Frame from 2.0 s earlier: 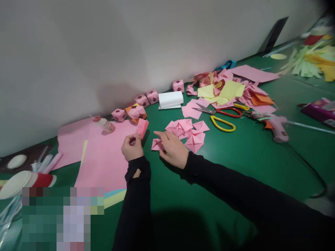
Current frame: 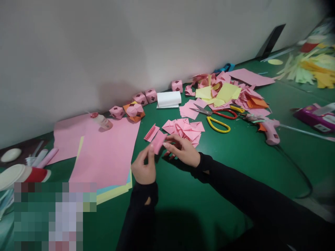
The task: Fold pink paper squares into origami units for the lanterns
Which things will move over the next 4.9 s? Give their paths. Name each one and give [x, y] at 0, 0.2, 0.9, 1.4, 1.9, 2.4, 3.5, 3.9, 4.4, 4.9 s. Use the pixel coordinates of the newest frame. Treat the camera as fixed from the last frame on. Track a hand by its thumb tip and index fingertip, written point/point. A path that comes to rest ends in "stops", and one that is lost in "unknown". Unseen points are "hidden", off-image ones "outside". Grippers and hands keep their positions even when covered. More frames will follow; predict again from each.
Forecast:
pink paper square: [158, 142] [160, 141] [163, 147] [154, 148] [155, 149] [159, 151] [162, 151] [163, 153] [163, 154] [159, 152]
left hand: [152, 147]/[152, 144] [158, 149]/[159, 146] [160, 147]/[162, 151] [155, 148]/[156, 148] [158, 148]/[158, 151] [161, 149]/[161, 153] [162, 151]/[163, 153] [164, 154]/[162, 152] [164, 153]/[162, 153] [160, 150]/[158, 152]
right hand: [163, 146]/[163, 140] [163, 146]/[162, 140] [162, 152]/[169, 157] [170, 136]/[167, 142] [167, 143]/[167, 146] [164, 152]/[166, 150] [163, 154]/[172, 151] [163, 155]/[172, 152] [163, 156]/[171, 152] [167, 147]/[163, 150]

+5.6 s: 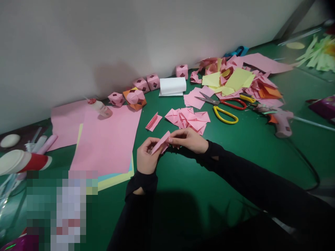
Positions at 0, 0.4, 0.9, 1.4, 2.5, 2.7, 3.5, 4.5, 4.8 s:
pink paper square: [162, 143] [159, 138] [161, 139] [162, 138] [163, 141] [162, 142] [159, 140] [157, 138] [156, 139]
left hand: [165, 142]/[163, 144] [159, 138]/[159, 136] [162, 141]/[162, 141] [163, 140]/[163, 143] [166, 142]/[165, 142] [166, 141]/[164, 140] [163, 139]/[160, 139] [162, 138]/[161, 139] [163, 140]/[163, 147]
right hand: [167, 141]/[166, 143] [166, 141]/[169, 142] [166, 142]/[173, 142] [166, 142]/[176, 142] [169, 137]/[177, 141] [169, 131]/[176, 140] [163, 144]/[172, 147] [162, 151]/[170, 149] [162, 146]/[169, 146]

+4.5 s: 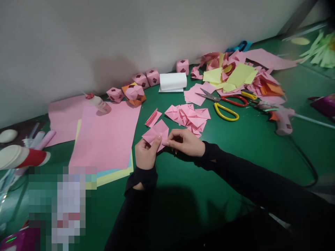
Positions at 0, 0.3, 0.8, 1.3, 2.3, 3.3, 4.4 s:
pink paper square: [157, 135] [155, 135] [156, 131] [149, 131] [158, 134] [160, 135] [157, 133]
left hand: [162, 135]/[161, 135] [162, 136]/[162, 143] [159, 134]/[157, 136] [151, 132]/[150, 137] [161, 135]/[160, 135] [164, 139]/[164, 143] [159, 135]/[159, 141]
right hand: [162, 147]/[170, 146] [162, 143]/[168, 143] [164, 134]/[173, 137] [164, 140]/[162, 141] [164, 143]/[169, 144] [163, 146]/[175, 143] [164, 139]/[168, 139]

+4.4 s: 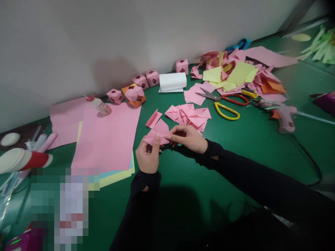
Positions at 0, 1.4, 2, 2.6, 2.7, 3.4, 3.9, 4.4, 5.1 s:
pink paper square: [158, 133] [160, 134] [161, 137] [159, 134] [159, 135] [156, 133] [155, 133] [163, 142] [163, 143]
left hand: [160, 136]/[160, 142] [163, 138]/[162, 138] [166, 139]/[164, 141] [163, 138]/[161, 138] [163, 138]/[161, 140] [161, 136]/[158, 136] [160, 135]/[159, 139] [158, 135]/[159, 132] [161, 135]/[160, 137]
right hand: [165, 140]/[169, 139] [167, 136]/[170, 137] [168, 128]/[175, 139] [163, 142]/[173, 146] [164, 141]/[173, 146] [163, 144]/[169, 147] [164, 141]/[169, 141] [167, 133]/[170, 135] [164, 142]/[169, 145]

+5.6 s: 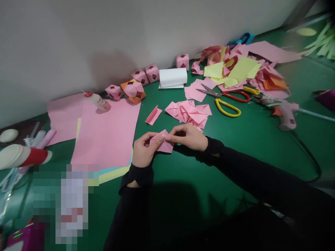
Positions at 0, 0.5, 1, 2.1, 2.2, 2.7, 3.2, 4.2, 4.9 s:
left hand: [165, 135]/[163, 137] [165, 139]/[161, 140] [165, 140]/[163, 142] [167, 139]/[165, 143] [168, 140]/[166, 143] [170, 141]/[167, 146] [169, 141]/[166, 145] [170, 141]/[167, 144] [170, 140]/[168, 145]
right hand: [164, 141]/[170, 143] [164, 140]/[171, 143] [164, 141]/[170, 143] [168, 138]/[167, 137] [168, 138]/[168, 137] [167, 140]/[173, 139] [167, 137]/[167, 137] [167, 137]/[170, 136] [165, 134]/[170, 136]

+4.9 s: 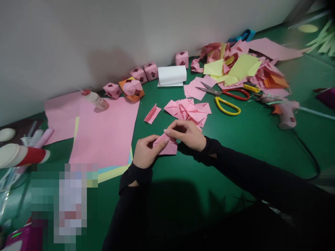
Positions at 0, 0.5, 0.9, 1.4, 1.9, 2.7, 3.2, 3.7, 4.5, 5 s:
pink paper square: [167, 144] [163, 141] [162, 141] [162, 143] [164, 141] [157, 125] [157, 124] [163, 126] [163, 128] [158, 129]
left hand: [169, 139]/[167, 144] [165, 137]/[163, 141] [163, 136]/[162, 141] [162, 134]/[161, 138] [162, 135]/[159, 137] [155, 131]/[151, 134] [155, 131]/[153, 133] [162, 133]/[160, 137] [165, 136]/[162, 135] [162, 132]/[160, 135]
right hand: [164, 133]/[169, 135] [163, 134]/[169, 136] [163, 133]/[171, 138] [162, 137]/[171, 141] [163, 135]/[171, 137] [166, 127]/[166, 132] [166, 129]/[166, 132] [163, 136]/[171, 134] [164, 141]/[174, 137] [163, 136]/[167, 137]

